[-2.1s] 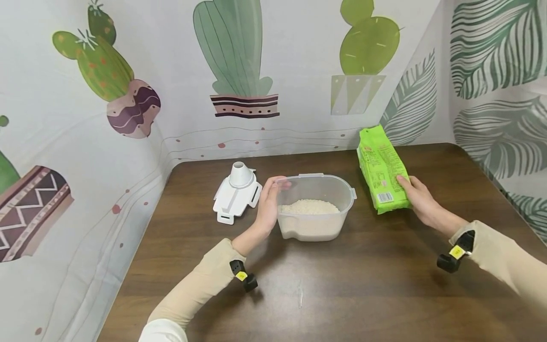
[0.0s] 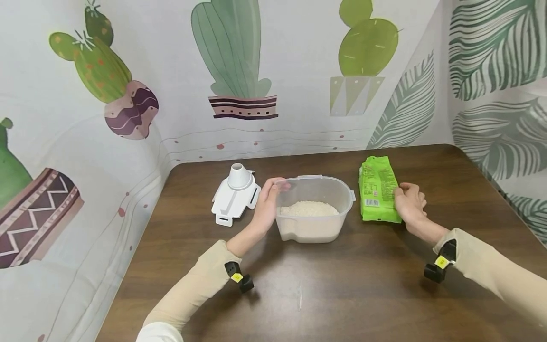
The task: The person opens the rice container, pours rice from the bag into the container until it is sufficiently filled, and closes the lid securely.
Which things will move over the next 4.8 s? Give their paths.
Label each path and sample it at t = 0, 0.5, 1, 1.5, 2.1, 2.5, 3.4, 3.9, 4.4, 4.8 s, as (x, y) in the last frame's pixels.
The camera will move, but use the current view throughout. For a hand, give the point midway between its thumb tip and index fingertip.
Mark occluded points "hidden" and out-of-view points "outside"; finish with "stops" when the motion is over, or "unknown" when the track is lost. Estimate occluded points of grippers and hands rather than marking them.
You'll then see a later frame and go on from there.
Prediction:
left hand: (284, 183) (285, 183) (284, 184) (284, 184) (273, 188) (269, 192) (245, 184) (239, 184) (237, 191) (236, 193)
right hand: (403, 185) (384, 178) (354, 189) (344, 188) (337, 184) stops

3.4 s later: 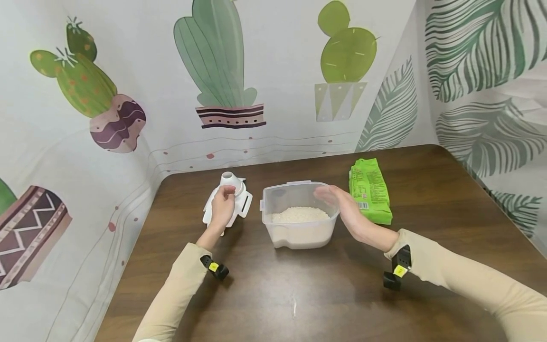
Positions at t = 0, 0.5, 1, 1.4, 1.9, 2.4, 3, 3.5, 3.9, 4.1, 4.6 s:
left hand: (235, 192) (230, 192) (227, 199) (226, 201) (226, 201) (226, 200) (226, 198) (227, 197) (229, 195) (229, 194) (226, 191)

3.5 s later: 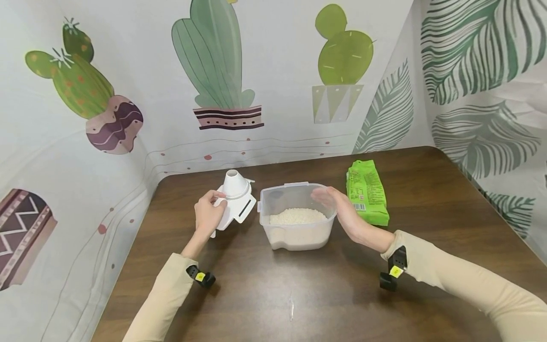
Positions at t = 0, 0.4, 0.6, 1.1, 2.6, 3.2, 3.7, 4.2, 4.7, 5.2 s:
white lid with spout: (232, 201) (235, 199) (235, 198) (232, 196) (232, 193) (244, 196) (254, 199) (266, 203) (276, 206) (286, 207)
left hand: (225, 199) (227, 197) (226, 196) (224, 193) (221, 191) (230, 193) (241, 194) (254, 198) (266, 202) (276, 202)

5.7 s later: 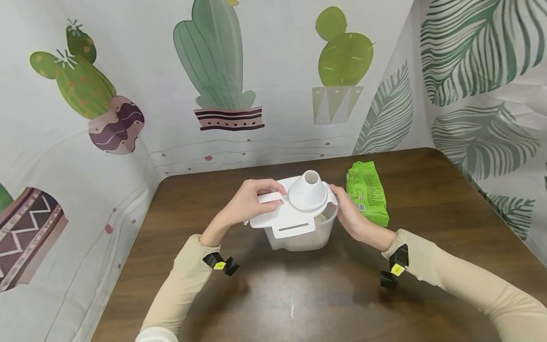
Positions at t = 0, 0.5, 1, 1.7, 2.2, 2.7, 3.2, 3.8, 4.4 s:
left hand: (283, 199) (293, 199) (292, 193) (274, 188) (273, 187) (275, 188) (278, 190) stops

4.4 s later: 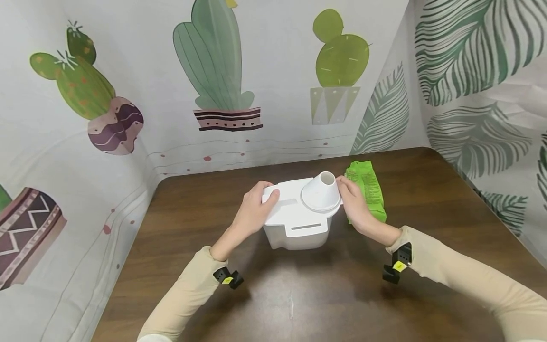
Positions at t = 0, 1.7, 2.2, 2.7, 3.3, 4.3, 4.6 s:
right hand: (336, 185) (325, 184) (326, 184) (327, 185) (327, 184) (330, 188) (329, 188)

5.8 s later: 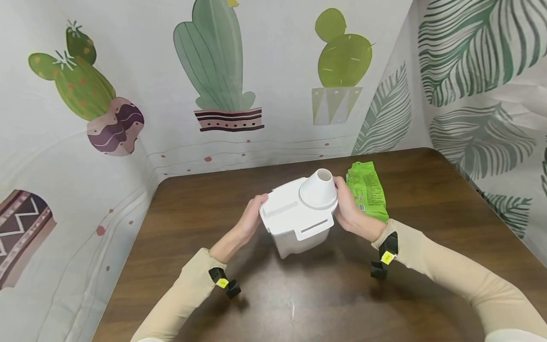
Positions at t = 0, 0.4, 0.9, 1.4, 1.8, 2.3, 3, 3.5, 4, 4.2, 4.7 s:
clear plastic rice container: (300, 241) (300, 243) (300, 244) (300, 244) (296, 246) (295, 250) (296, 251) (298, 251) (298, 251) (299, 251) (306, 251)
left hand: (274, 200) (277, 203) (282, 195) (281, 195) (281, 193) (279, 193) (278, 195) (279, 193) stops
right hand: (328, 180) (329, 176) (335, 187) (331, 185) (326, 183) (321, 179) (317, 177) (319, 181) (326, 189) (325, 188) (321, 185)

